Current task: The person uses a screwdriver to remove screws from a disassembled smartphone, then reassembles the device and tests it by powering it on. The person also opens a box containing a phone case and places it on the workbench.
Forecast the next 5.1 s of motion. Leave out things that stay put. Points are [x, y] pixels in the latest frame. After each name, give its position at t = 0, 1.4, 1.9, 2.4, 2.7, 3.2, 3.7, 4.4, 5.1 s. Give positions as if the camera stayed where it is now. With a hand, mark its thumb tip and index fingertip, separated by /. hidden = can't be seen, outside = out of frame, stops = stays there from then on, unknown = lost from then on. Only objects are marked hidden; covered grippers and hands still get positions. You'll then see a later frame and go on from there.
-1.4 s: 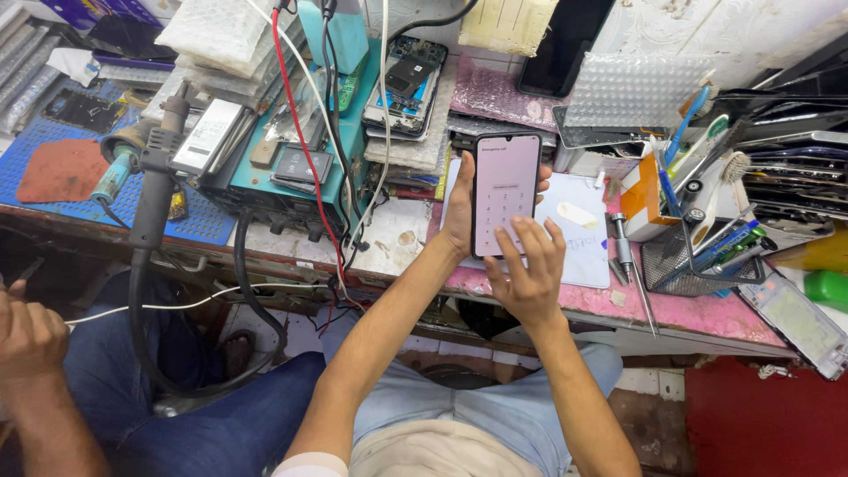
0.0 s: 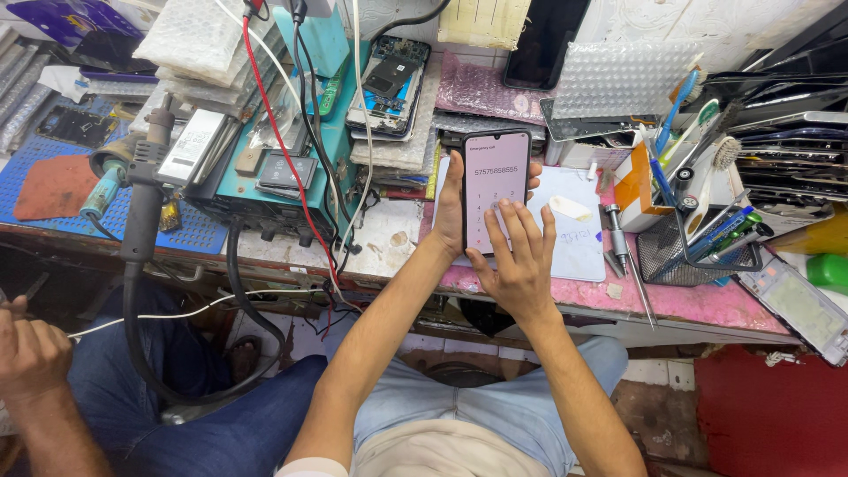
black-edged smartphone with dial pad screen: [496, 193] [493, 193] [493, 194] [496, 215] [487, 231] stops
left hand: [445, 153]/[523, 154] [444, 157]/[520, 152] [447, 158]/[517, 155] [442, 245]/[408, 191] [460, 344]/[457, 327] [490, 301]/[485, 294] [491, 278]/[484, 269] [488, 278]/[480, 255] [501, 279]/[489, 254]
right hand: [469, 247]/[491, 212] [457, 257]/[490, 219] [474, 215]/[533, 167] [505, 262]/[520, 168] [506, 269]/[499, 192] [493, 337]/[491, 322] [518, 302]/[528, 294] [543, 272]/[556, 261] [504, 298]/[566, 315]

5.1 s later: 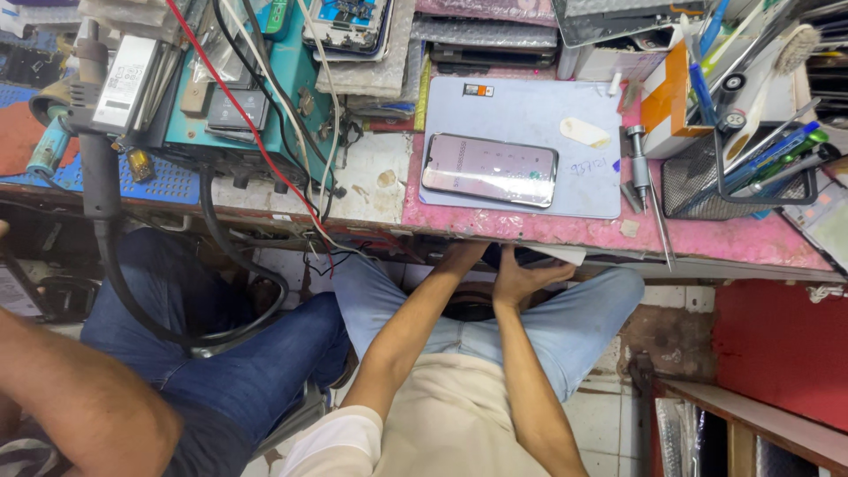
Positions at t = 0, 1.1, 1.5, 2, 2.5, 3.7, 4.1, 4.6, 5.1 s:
white cardboard box with black lettering: hidden hidden hidden [485, 253] [485, 272] [483, 345] [512, 339] [478, 343] [489, 348]
left hand: [504, 220]/[492, 191] [515, 234]/[489, 210] [515, 245]/[447, 227] [502, 274]/[447, 248] [473, 316]/[449, 278] [479, 301]/[468, 274] [436, 280]/[425, 255] [473, 312]/[476, 277] [475, 300]/[473, 277]
right hand: [507, 241]/[574, 258] [532, 241]/[587, 246] [539, 227]/[545, 219] [527, 245]/[502, 238] [513, 283]/[494, 271] [510, 360]/[526, 323] [548, 359]/[530, 332] [514, 365]/[524, 316] [523, 364]/[528, 318]

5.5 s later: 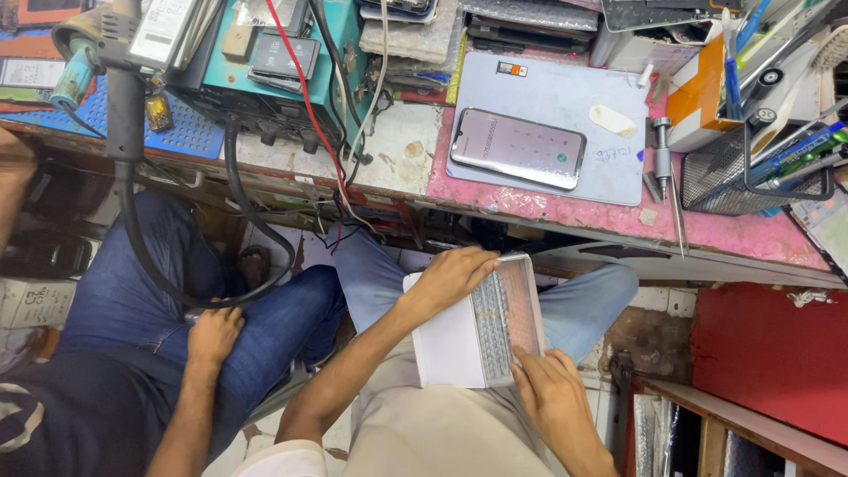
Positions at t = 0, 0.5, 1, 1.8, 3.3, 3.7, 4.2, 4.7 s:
flat bubble-wrapped packet: hidden hidden hidden [533, 320] [523, 321] [610, 356] hidden hidden
left hand: [492, 265]/[493, 258] [500, 271]/[499, 260] [491, 284]/[499, 258] [495, 279]/[497, 256] [502, 305]/[499, 250] [499, 304]/[498, 248] [500, 298]/[499, 241] [501, 305]/[498, 248]
right hand: [515, 374]/[516, 356] [510, 357]/[521, 332] [531, 350]/[540, 330] [549, 343]/[553, 333] [522, 348]/[534, 313] [658, 366]/[669, 352] [655, 329]/[663, 315] [629, 348]/[639, 328]

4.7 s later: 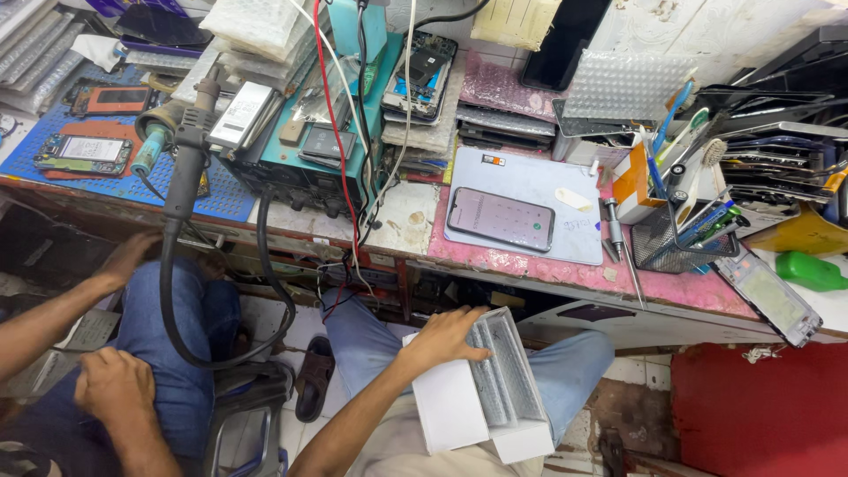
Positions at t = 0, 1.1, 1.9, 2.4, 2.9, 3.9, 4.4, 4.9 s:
white cardboard box with black lettering: [501, 371] [498, 371] [486, 364] [502, 375] [512, 371] [491, 359] [475, 317] [468, 306]
left hand: [488, 358]/[483, 307] [485, 357]/[484, 307] [453, 293]/[463, 289] [451, 333]/[476, 328] [462, 344]/[465, 307] [439, 296]/[439, 290] [467, 339]/[444, 289] [455, 319]/[444, 285]
right hand: [602, 393]/[610, 375] [688, 435]/[718, 410] [531, 402]/[529, 376] [567, 380]/[547, 367] [587, 375]/[551, 349] [540, 370]/[523, 365] [486, 347]/[495, 316] [468, 325]/[488, 295]

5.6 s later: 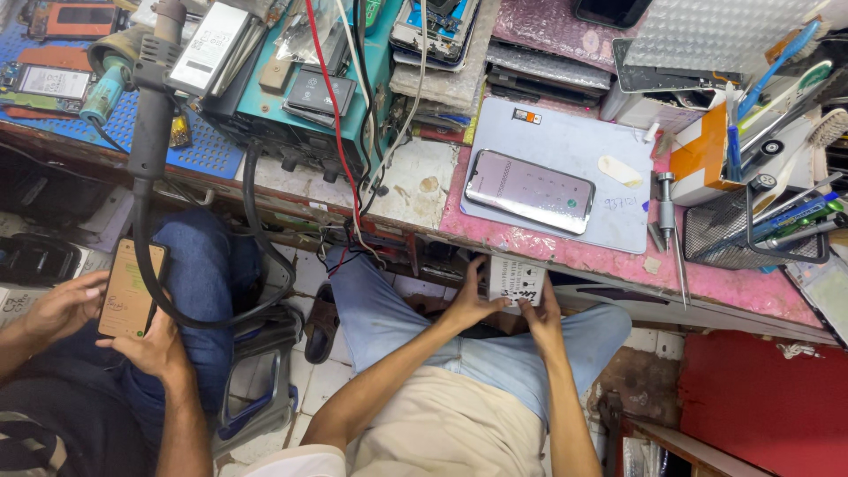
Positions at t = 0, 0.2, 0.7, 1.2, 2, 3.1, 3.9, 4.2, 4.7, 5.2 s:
white cardboard box with black lettering: [515, 278] [524, 284] [481, 275] [498, 277] hidden [507, 276] [513, 292] [507, 283] [500, 264] hidden
left hand: [508, 301]/[485, 255] [512, 315]/[498, 272] [481, 294]/[479, 282] [467, 275]/[444, 239] [460, 244]/[456, 232] [467, 245]/[467, 238] [480, 206]/[484, 195] [483, 201]/[485, 191] [477, 246]/[478, 242] [477, 256]/[480, 253]
right hand: [515, 299]/[540, 267] [509, 310]/[554, 275] [494, 314]/[522, 266] [504, 313]/[533, 260] [537, 260]/[546, 248] [556, 269]/[548, 256] [507, 321]/[516, 298] [496, 309]/[507, 283] [490, 276]/[498, 256] [496, 269]/[498, 268]

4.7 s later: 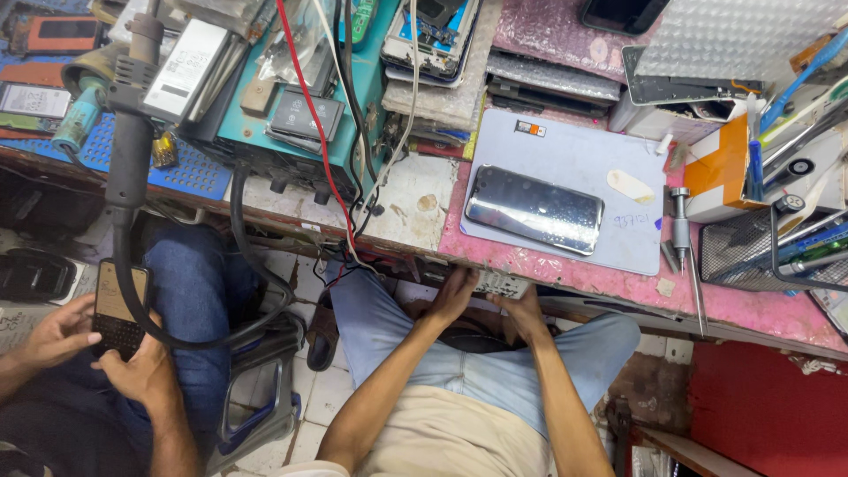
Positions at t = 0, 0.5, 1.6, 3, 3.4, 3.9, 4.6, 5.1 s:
left hand: [477, 267]/[479, 261] [478, 276]/[481, 272] [514, 281]/[508, 265] [493, 244]/[498, 226] [519, 288]/[521, 273] [501, 262]/[500, 236] [483, 261]/[483, 218] [495, 234]/[499, 152]
right hand: [492, 296]/[500, 274] [498, 288]/[500, 285] [538, 288]/[541, 277] [545, 292]/[553, 298] [553, 299]/[565, 296] [555, 248]/[561, 245] [530, 291]/[546, 253] [541, 247]/[562, 193]

